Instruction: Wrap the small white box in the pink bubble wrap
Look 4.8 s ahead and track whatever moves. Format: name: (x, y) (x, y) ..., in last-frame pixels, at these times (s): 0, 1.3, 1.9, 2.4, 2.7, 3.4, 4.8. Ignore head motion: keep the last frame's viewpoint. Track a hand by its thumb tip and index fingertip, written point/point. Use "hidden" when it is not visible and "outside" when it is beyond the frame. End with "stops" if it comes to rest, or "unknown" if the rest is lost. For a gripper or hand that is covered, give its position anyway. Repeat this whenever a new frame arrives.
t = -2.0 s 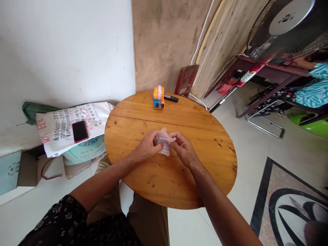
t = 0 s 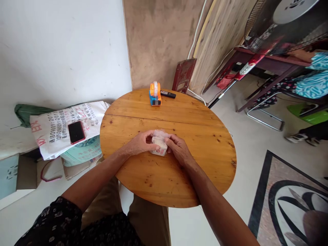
left hand: (161, 148)/(163, 137) (160, 139)/(161, 137) (157, 138)/(159, 135) (156, 136)/(158, 135) (156, 135)/(157, 133) (155, 136)/(156, 132) (152, 135)/(157, 128)
right hand: (164, 138)/(164, 142) (162, 134)/(159, 136) (162, 134)/(158, 135) (159, 137)/(156, 137) (160, 138)/(156, 138) (167, 134)/(162, 130) (160, 144)/(159, 129)

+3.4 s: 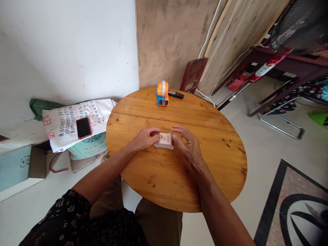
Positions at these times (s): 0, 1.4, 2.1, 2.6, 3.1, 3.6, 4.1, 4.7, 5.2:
small white box: (165, 140) (164, 141) (164, 141) (164, 140) (163, 140) (164, 142) (165, 147) (163, 150) (159, 155)
left hand: (161, 136)/(162, 133) (158, 136)/(163, 128) (150, 130)/(155, 126) (152, 131)/(156, 128) (157, 135)/(160, 131) (163, 144)/(164, 126) (164, 156)/(171, 129) (162, 147)/(167, 133) (157, 137)/(164, 127)
right hand: (173, 135)/(169, 131) (165, 146)/(166, 129) (178, 130)/(175, 128) (168, 141)/(168, 135) (164, 139)/(165, 139) (170, 134)/(170, 136) (183, 125)/(181, 130) (185, 128)/(181, 133) (165, 135)/(168, 138)

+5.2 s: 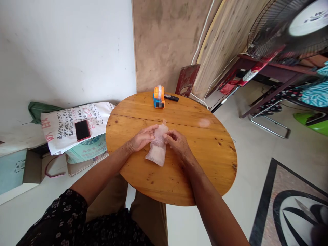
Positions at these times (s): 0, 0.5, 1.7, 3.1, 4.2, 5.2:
small white box: (156, 154) (156, 147) (161, 144) (161, 144) (190, 137) (199, 141)
pink bubble wrap sheet: (158, 146) (163, 140) (163, 135) (160, 147) stops
left hand: (154, 136)/(161, 127) (152, 130)/(155, 123) (142, 131)/(143, 125) (162, 141)/(162, 127) (159, 137)/(160, 128) (158, 151)/(163, 139)
right hand: (162, 134)/(165, 137) (176, 131)/(176, 134) (183, 134)/(181, 131) (182, 133)/(182, 126) (186, 141)/(189, 128) (168, 138)/(165, 132)

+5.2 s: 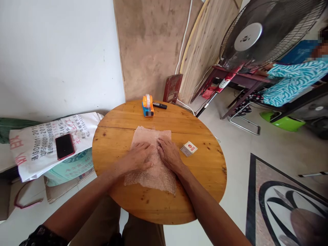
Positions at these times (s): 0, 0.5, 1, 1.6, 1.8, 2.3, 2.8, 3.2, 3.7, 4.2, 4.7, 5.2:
small white box: (189, 148) (189, 148) (189, 148) (176, 145) (155, 148) (151, 153) (154, 155) stops
pink bubble wrap sheet: (152, 159) (151, 157) (150, 156) (150, 156) (150, 156) (150, 156) (150, 156) (151, 156) (154, 146) (154, 145) (153, 146) (153, 143)
left hand: (150, 163)/(154, 149) (149, 157)/(150, 143) (148, 169)/(151, 152) (148, 169)/(150, 142) (146, 163)/(149, 139) (140, 159)/(148, 139) (141, 159)/(148, 139) (140, 184)/(147, 169) (147, 155)/(147, 155) (151, 148)/(148, 148) (152, 150)/(148, 149) (147, 146)/(145, 145)
right hand: (159, 147)/(156, 141) (160, 144)/(159, 138) (166, 144)/(163, 139) (171, 150)/(176, 137) (155, 153)/(154, 139) (155, 157)/(153, 144) (159, 146)/(158, 137) (165, 140)/(162, 135) (170, 138)/(164, 137) (162, 147)/(161, 142) (164, 148)/(161, 143) (151, 157)/(150, 149)

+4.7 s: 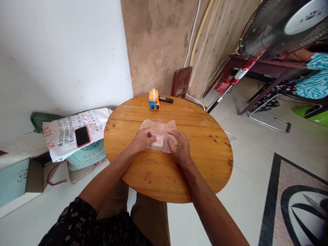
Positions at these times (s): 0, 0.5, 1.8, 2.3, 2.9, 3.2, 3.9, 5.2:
pink bubble wrap sheet: (158, 135) (158, 133) (160, 133) (163, 132) (166, 136) (165, 135) (160, 133) (161, 134)
left hand: (156, 139)/(153, 138) (152, 136)/(150, 135) (151, 137)/(149, 136) (154, 140)/(156, 140) (156, 141)/(158, 141) (157, 141)/(159, 141) (158, 142)/(161, 133) (157, 143)/(161, 139)
right hand: (168, 138)/(165, 133) (156, 146)/(155, 138) (155, 144)/(151, 138) (155, 145)/(155, 136) (175, 144)/(182, 139) (171, 141)/(176, 132) (164, 137)/(165, 128) (167, 128)/(169, 129)

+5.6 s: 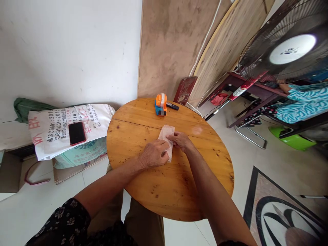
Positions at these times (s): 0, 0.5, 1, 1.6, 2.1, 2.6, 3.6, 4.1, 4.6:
small white box: (166, 147) (166, 148) (165, 151) (163, 157) (165, 157) (166, 155) (164, 156) (162, 154) (161, 152)
pink bubble wrap sheet: (166, 141) (168, 141) (166, 148) (163, 156) (165, 153) (166, 152) (164, 154) (162, 153) (161, 152)
left hand: (164, 153)/(169, 151) (163, 152)/(168, 149) (164, 151)/(161, 140) (155, 160)/(165, 148) (166, 150)/(164, 152) (168, 156)/(169, 146) (166, 157)/(168, 147) (163, 149)/(163, 147) (159, 147)/(162, 144)
right hand: (166, 136)/(168, 136) (170, 136)/(171, 136) (170, 149)/(170, 150) (167, 163)/(164, 154) (171, 150)/(167, 149) (171, 148)/(169, 148) (169, 142)/(167, 142) (167, 147)/(163, 148) (167, 147)/(161, 147)

